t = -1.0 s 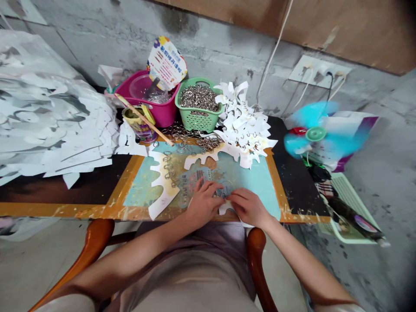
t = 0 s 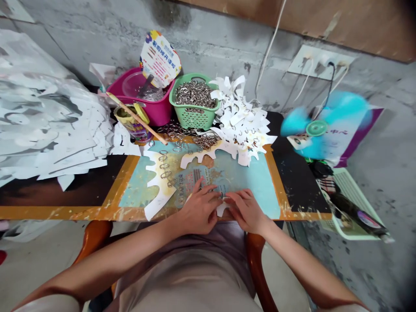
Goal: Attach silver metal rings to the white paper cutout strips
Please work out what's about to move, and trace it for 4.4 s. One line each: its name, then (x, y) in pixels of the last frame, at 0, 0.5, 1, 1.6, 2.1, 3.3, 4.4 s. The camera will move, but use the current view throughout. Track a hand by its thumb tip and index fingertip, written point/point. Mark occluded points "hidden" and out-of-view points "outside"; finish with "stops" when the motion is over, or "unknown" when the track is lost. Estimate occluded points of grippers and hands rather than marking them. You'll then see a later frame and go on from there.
left hand: (215, 209)/(225, 203) (223, 198)/(220, 200) (217, 201)/(227, 192) (215, 208)/(219, 209) (217, 196)/(230, 193) (212, 202)/(217, 203) (213, 217)/(219, 206)
right hand: (233, 208)/(224, 195) (231, 209)/(227, 193) (231, 213)/(221, 206) (230, 212)/(221, 204) (230, 213)/(220, 205) (226, 205)/(218, 194) (224, 201)/(225, 197)

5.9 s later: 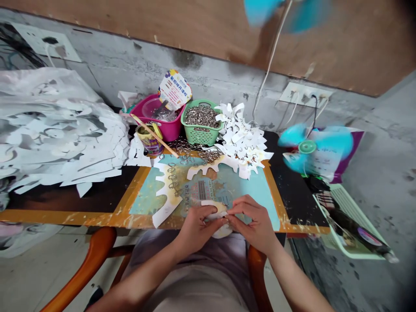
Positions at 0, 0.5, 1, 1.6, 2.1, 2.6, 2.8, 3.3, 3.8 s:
white notched paper cutout strip: (221, 212) (220, 218) (219, 217) (219, 225) (219, 224) (219, 214) (221, 217) (219, 209) (220, 214)
left hand: (227, 218)/(207, 226) (221, 218)/(206, 225) (221, 216)/(206, 225) (222, 215)/(211, 225) (217, 212)/(209, 221) (220, 215)/(212, 226) (225, 223)/(216, 223) (220, 215)/(215, 220) (221, 212)/(210, 221)
right hand: (230, 217)/(229, 218) (227, 216)/(228, 219) (225, 208)/(226, 209) (225, 212)/(230, 184) (225, 215)/(232, 188) (228, 217)/(226, 212) (230, 213)/(226, 212) (228, 211)/(226, 210) (228, 208)/(224, 211)

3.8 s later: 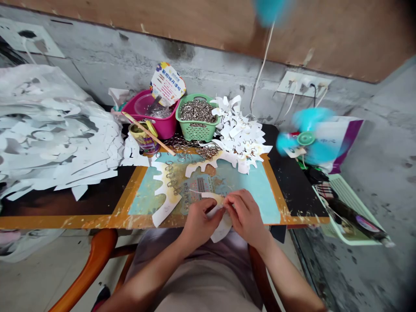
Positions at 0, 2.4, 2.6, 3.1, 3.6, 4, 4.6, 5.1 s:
white notched paper cutout strip: (220, 211) (211, 221) (213, 220) (214, 216) (209, 210) (207, 209) (210, 205) (225, 210)
right hand: (228, 205)/(224, 208) (237, 222)/(232, 230) (231, 213)/(220, 209) (224, 211)/(220, 199) (217, 209)/(215, 209) (214, 207)/(212, 206) (220, 208)/(218, 208) (229, 203)/(228, 207)

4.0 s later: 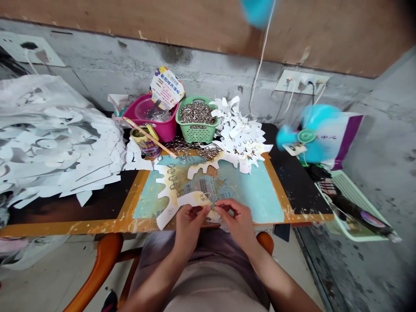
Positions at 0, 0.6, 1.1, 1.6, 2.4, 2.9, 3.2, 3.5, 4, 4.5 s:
white notched paper cutout strip: (211, 210) (213, 205) (228, 210) (227, 211) (232, 211) stops
left hand: (212, 206)/(206, 209) (219, 206)/(209, 210) (213, 223)/(200, 205) (225, 206)/(231, 195) (227, 206)/(229, 211) (228, 209)/(233, 212) (229, 208)/(232, 212) (228, 208)/(231, 212) (228, 208)/(230, 211) (229, 212)/(232, 211)
right hand: (218, 207)/(215, 206) (224, 208)/(222, 209) (232, 203)/(231, 207) (232, 206)/(230, 209) (235, 208)/(232, 212) (244, 213)/(234, 208) (241, 208)/(231, 205) (238, 208)/(230, 208) (240, 212)/(233, 210) (244, 214)/(234, 203)

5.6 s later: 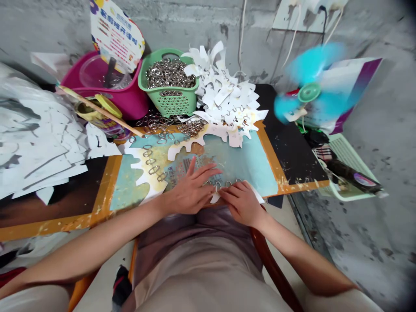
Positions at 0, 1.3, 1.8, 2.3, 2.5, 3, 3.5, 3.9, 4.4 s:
white notched paper cutout strip: (220, 193) (220, 193) (219, 193) (219, 194) (219, 195) (219, 196) (227, 193) (213, 194) (198, 196)
left hand: (211, 193)/(217, 191) (211, 193)/(215, 195) (209, 195)/(217, 194) (203, 202)/(219, 191) (206, 203)/(218, 192) (213, 196)/(215, 198) (213, 206)/(217, 198) (204, 210)/(213, 198) (195, 197)/(195, 203)
right hand: (227, 202)/(218, 193) (223, 194)/(216, 186) (226, 203)/(218, 196) (226, 204)/(218, 197) (227, 203)/(218, 195) (227, 203)/(221, 200) (235, 177)/(229, 169) (215, 191)/(214, 188) (207, 201)/(208, 183)

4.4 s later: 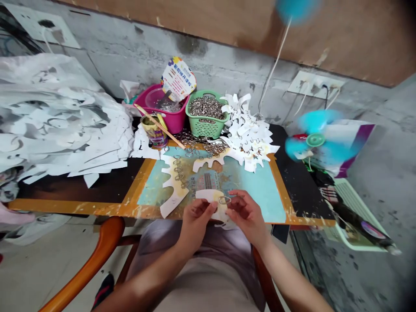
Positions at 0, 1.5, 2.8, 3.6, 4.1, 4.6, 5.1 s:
left hand: (219, 205)/(215, 211) (216, 195)/(209, 200) (218, 191)/(209, 200) (219, 193)/(210, 201) (218, 186)/(209, 192) (218, 186)/(209, 192) (221, 191)/(213, 198)
right hand: (229, 209)/(230, 195) (232, 192)/(235, 201) (230, 203)/(232, 209) (239, 195)/(242, 203) (226, 208)/(230, 215) (233, 199)/(234, 204) (227, 185)/(231, 192)

